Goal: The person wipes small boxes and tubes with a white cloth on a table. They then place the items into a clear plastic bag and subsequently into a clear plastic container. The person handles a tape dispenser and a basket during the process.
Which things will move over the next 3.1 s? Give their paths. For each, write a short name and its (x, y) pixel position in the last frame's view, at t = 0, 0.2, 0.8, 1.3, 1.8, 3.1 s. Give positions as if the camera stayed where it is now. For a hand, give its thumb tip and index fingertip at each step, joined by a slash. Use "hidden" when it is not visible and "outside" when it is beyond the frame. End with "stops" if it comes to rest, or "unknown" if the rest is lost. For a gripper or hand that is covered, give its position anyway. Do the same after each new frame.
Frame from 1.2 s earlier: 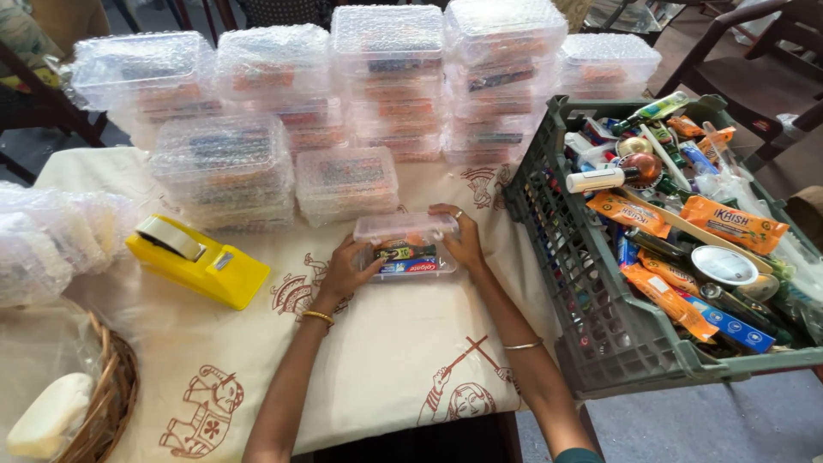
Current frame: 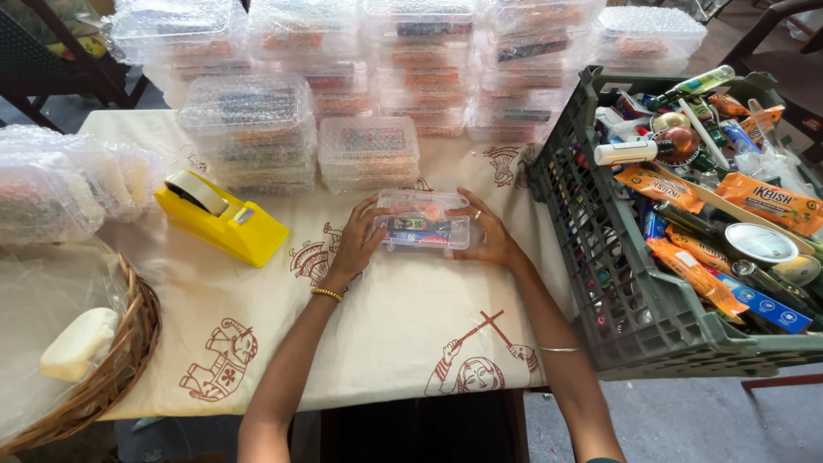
left hand: (383, 229)/(387, 213) (401, 247)/(381, 205) (400, 238)/(382, 204) (395, 231)/(387, 201) (394, 228)/(390, 201) (407, 286)/(406, 233)
right hand: (449, 258)/(449, 213) (452, 229)/(456, 202) (452, 216)/(460, 191) (447, 227)/(451, 204) (445, 225)/(457, 201) (438, 259)/(449, 235)

